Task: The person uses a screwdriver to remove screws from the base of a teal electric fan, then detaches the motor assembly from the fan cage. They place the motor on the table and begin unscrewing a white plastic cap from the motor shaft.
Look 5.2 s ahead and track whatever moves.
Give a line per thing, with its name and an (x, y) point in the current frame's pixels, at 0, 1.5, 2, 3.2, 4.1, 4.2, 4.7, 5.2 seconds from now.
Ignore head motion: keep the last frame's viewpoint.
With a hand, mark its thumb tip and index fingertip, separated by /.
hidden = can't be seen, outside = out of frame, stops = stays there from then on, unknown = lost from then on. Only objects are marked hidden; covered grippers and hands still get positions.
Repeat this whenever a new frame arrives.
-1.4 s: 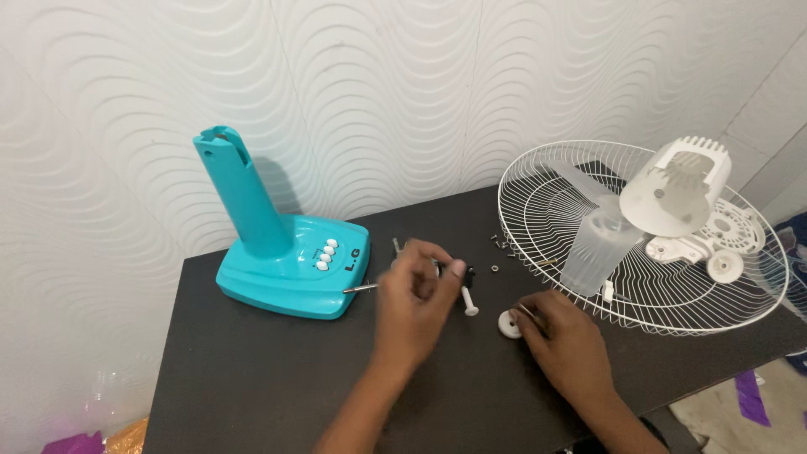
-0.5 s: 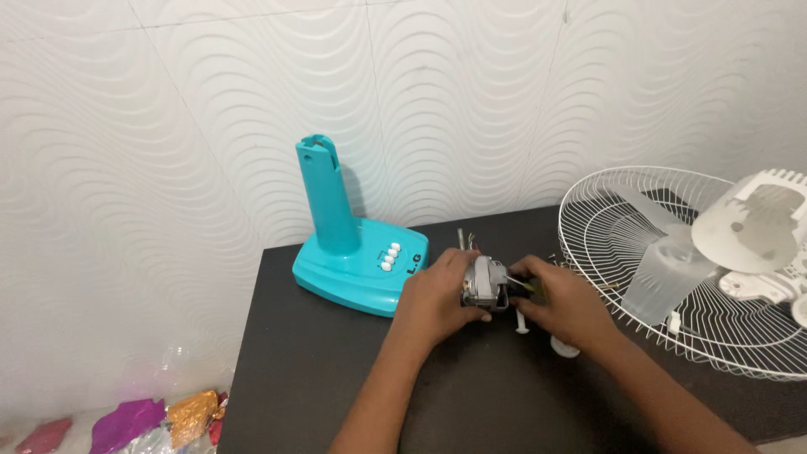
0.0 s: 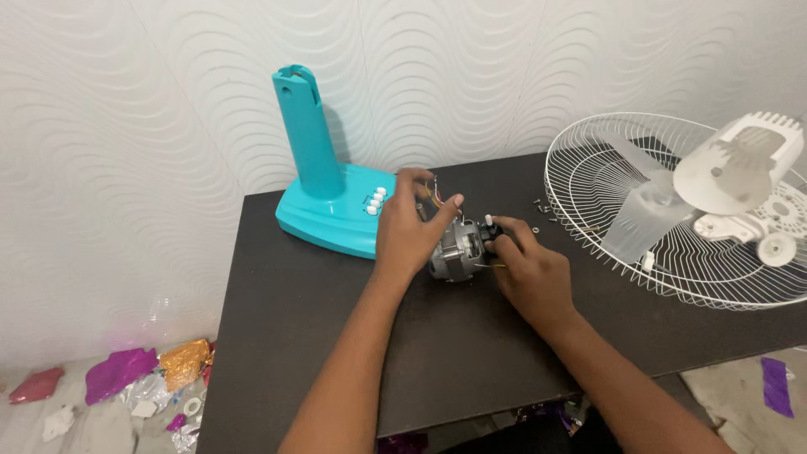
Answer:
round white plastic cap: hidden (541, 286) (508, 262) (502, 259) (495, 237) (495, 238) (491, 243) hidden
yellow-handled screwdriver: (499, 266) (586, 313) hidden (538, 271) (529, 253) (529, 253) (499, 259) (483, 256)
left hand: (462, 204)/(431, 186) (464, 230)/(455, 237) (466, 226)/(456, 238) (466, 222)/(458, 237) (448, 211)/(446, 206) (444, 210)/(447, 206) (358, 198)/(392, 185) (391, 198)/(404, 181)
right hand: (498, 259)/(498, 248) (535, 305)/(553, 275) (509, 285)/(515, 262) (498, 280)/(499, 241) (493, 259)/(495, 233) (492, 260)/(495, 233) (476, 256)/(471, 234) (474, 251)/(465, 234)

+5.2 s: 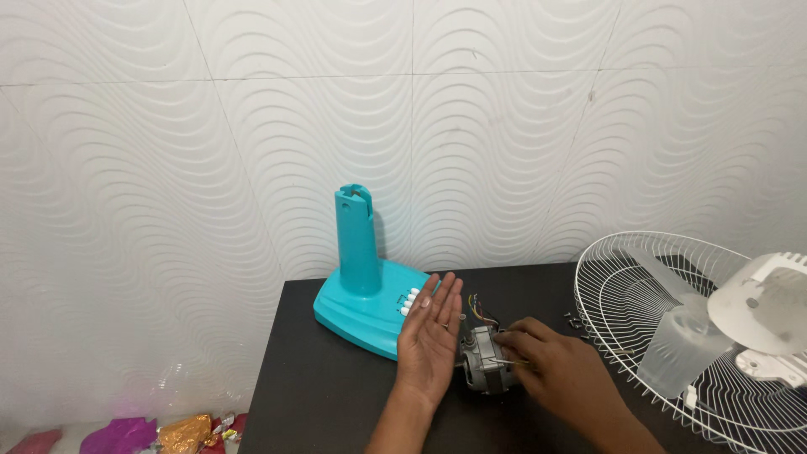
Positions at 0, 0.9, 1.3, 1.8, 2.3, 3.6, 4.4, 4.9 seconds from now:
grey metal fan motor: (489, 359) (485, 349) (485, 352) (486, 354) (486, 355) (489, 347) (491, 337) (496, 341)
yellow-handled screwdriver: (517, 363) (477, 283) (472, 299) (461, 302) (462, 303) (599, 320) (587, 335) (561, 330)
small metal screw: hidden hidden hidden hidden hidden (556, 322) (541, 328) (526, 331)
left hand: (428, 298)/(438, 277) (412, 298)/(439, 279) (407, 298)/(438, 278) (400, 295)/(433, 273) (404, 287)/(431, 264) (511, 371)/(441, 278) (506, 367)/(481, 271) (504, 362)/(500, 287)
right hand: (508, 357)/(498, 338) (455, 292)/(456, 283) (459, 315)/(454, 298) (465, 315)/(452, 307) (463, 324)/(454, 314) (562, 322)/(565, 322) (547, 338)/(544, 327) (532, 343)/(530, 334)

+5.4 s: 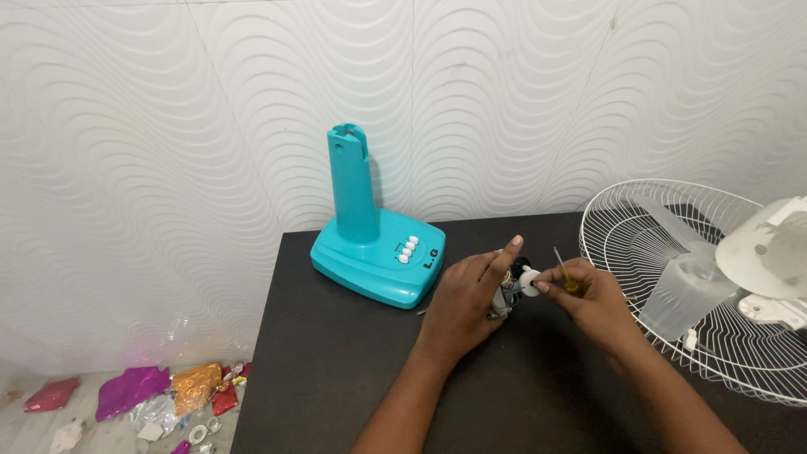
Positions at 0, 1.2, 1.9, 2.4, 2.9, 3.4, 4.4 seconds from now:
yellow-handled screwdriver: (569, 280) (557, 280) (559, 277) (569, 277) (576, 310) (569, 304) (558, 300)
left hand: (507, 307)/(516, 239) (502, 309)/(516, 239) (503, 309)/(497, 228) (501, 305)/(497, 227) (500, 303)/(501, 227) (500, 304)/(504, 231) (501, 306)/(504, 234)
right hand: (540, 286)/(536, 285) (537, 284)/(545, 271) (529, 277)/(529, 275) (567, 290)/(565, 270) (565, 314)/(562, 291) (559, 311)/(558, 289) (556, 314)/(567, 293)

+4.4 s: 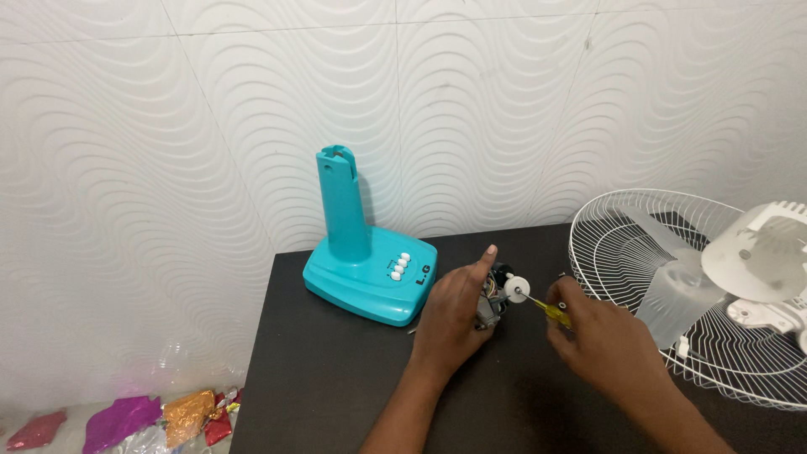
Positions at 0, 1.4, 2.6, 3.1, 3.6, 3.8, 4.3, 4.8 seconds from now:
right hand: (549, 325)/(559, 303) (544, 315)/(574, 326) (544, 317)/(564, 311) (545, 317)/(566, 310) (544, 311)/(565, 305) (543, 310)/(567, 319) stops

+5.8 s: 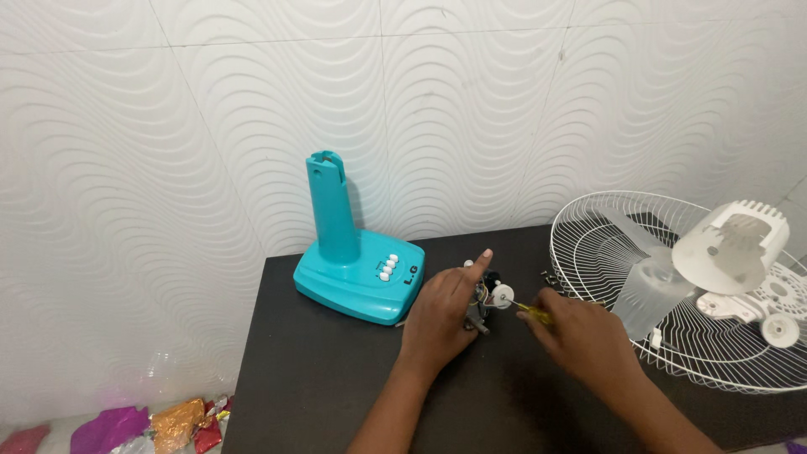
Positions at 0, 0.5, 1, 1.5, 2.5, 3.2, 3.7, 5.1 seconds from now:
left hand: (475, 318)/(486, 251) (478, 327)/(496, 259) (477, 322)/(498, 260) (473, 327)/(498, 262) (482, 331)/(471, 244) (478, 328)/(466, 245) (480, 335)/(475, 252) (471, 326)/(482, 276)
right hand: (525, 320)/(544, 312) (525, 327)/(535, 318) (523, 333)/(525, 311) (520, 329)/(523, 320) (558, 339)/(525, 303) (528, 312)/(524, 290) (539, 319)/(521, 295) (522, 326)/(527, 320)

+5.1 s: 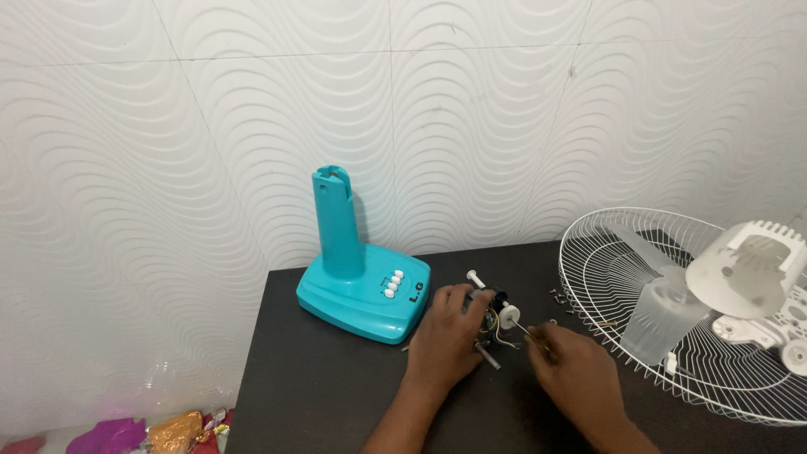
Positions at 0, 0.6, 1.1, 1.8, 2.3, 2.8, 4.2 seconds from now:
yellow-handled screwdriver: (537, 340) (533, 336) (526, 339) (543, 353) (543, 352) (543, 353) (520, 326)
right hand: (529, 345)/(535, 339) (527, 337)/(527, 342) (524, 338)/(514, 352) (532, 354)/(531, 334) (531, 350)/(531, 330) (529, 352)/(528, 333) (537, 354)/(525, 323)

